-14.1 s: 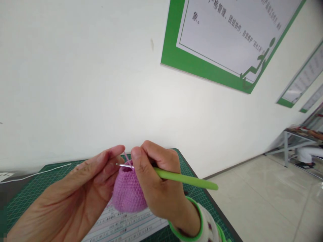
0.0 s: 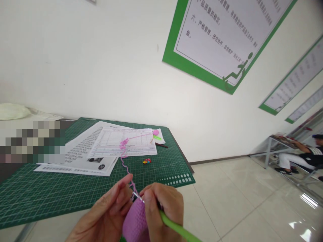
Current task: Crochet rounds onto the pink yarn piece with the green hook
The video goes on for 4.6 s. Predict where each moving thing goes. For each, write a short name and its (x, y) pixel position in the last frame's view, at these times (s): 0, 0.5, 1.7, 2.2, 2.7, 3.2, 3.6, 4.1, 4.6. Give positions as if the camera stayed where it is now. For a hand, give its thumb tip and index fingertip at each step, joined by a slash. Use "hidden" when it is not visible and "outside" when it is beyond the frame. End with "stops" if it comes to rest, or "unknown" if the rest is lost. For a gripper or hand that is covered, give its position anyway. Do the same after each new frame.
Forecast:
green-handled crochet hook: (167, 220) (148, 140) (140, 146) (133, 153) (138, 150) (137, 148) (140, 145) stops
pink crocheted piece: (136, 222) (127, 148) (123, 150) (120, 150) (121, 150) (122, 150) (122, 152) stops
right hand: (148, 192)/(144, 208) (127, 128)/(129, 124) (128, 137)/(126, 145) (128, 140)/(126, 146) (129, 138)/(127, 146) (130, 139)/(126, 146) (126, 141)/(127, 149) (126, 140)/(128, 148) (130, 139)/(129, 149)

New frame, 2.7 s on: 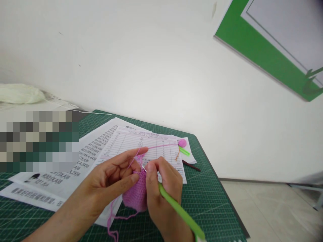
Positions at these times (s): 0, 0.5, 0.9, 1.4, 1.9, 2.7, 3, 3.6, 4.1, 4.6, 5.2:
green-handled crochet hook: (169, 199) (170, 205) (177, 198) (177, 199) (180, 203) (177, 209) (154, 210) (158, 214) (154, 214) (163, 214) (179, 207)
pink crocheted piece: (136, 192) (137, 195) (136, 204) (138, 207) (139, 208) (138, 202) (136, 183) (131, 199) (134, 195) (135, 197) (138, 198)
left hand: (144, 174)/(146, 148) (140, 177)/(143, 151) (141, 182)/(148, 155) (144, 182)/(149, 155) (141, 183)/(148, 156) unknown
right hand: (152, 164)/(147, 179) (157, 178)/(147, 185) (148, 179)/(148, 194) (149, 174)/(149, 192) (155, 175)/(152, 198) (152, 183)/(150, 201) (143, 172)/(141, 185) (145, 191)/(140, 188) (147, 174)/(144, 188) (150, 191)/(142, 187) (156, 178)/(151, 197)

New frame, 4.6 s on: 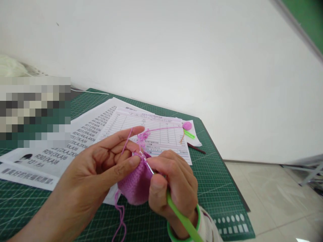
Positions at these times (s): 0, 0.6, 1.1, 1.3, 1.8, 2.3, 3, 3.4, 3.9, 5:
green-handled crochet hook: (172, 204) (193, 196) (188, 187) (185, 185) (165, 198) (183, 201) (202, 187) (185, 194) (182, 195) (194, 194)
pink crocheted piece: (136, 182) (139, 183) (145, 188) (144, 182) (138, 177) (141, 189) (144, 184) (145, 180) (144, 183) (151, 189)
left hand: (142, 152)/(139, 129) (134, 147)/(141, 125) (143, 164)/(149, 137) (149, 165)/(151, 137) (149, 156)/(149, 139) (142, 162)/(147, 139) (146, 164)/(149, 141) (149, 165)/(151, 135) (149, 166)/(147, 129) (149, 168)/(152, 131)
right hand: (155, 177)/(143, 170) (162, 162)/(155, 182) (158, 156)/(157, 170) (156, 152)/(165, 177) (150, 155)/(149, 170) (162, 168)/(151, 179) (175, 161)/(169, 186) (163, 164)/(157, 173) (153, 166)/(149, 173) (171, 163)/(157, 176)

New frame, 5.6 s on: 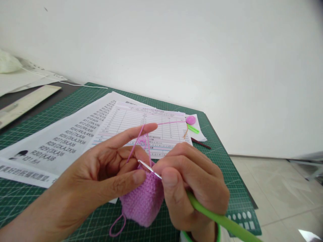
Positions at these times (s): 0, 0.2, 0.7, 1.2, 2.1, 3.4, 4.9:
green-handled crochet hook: (196, 204) (195, 205) (194, 203) (193, 202) (195, 201) (210, 192) (205, 205)
pink crocheted piece: (142, 196) (142, 197) (142, 197) (142, 198) (143, 200) (136, 193) (137, 175)
left hand: (145, 171)/(150, 127) (143, 171)/(148, 127) (142, 172)/(146, 129) (141, 172)/(145, 128) (141, 173)/(145, 128) (145, 168)/(148, 131) (141, 155)/(141, 127)
right hand: (165, 166)/(154, 183) (167, 171)/(154, 185) (166, 166)/(154, 184) (164, 163)/(155, 184) (164, 165)/(155, 182) (168, 168)/(159, 195) (165, 164)/(178, 199)

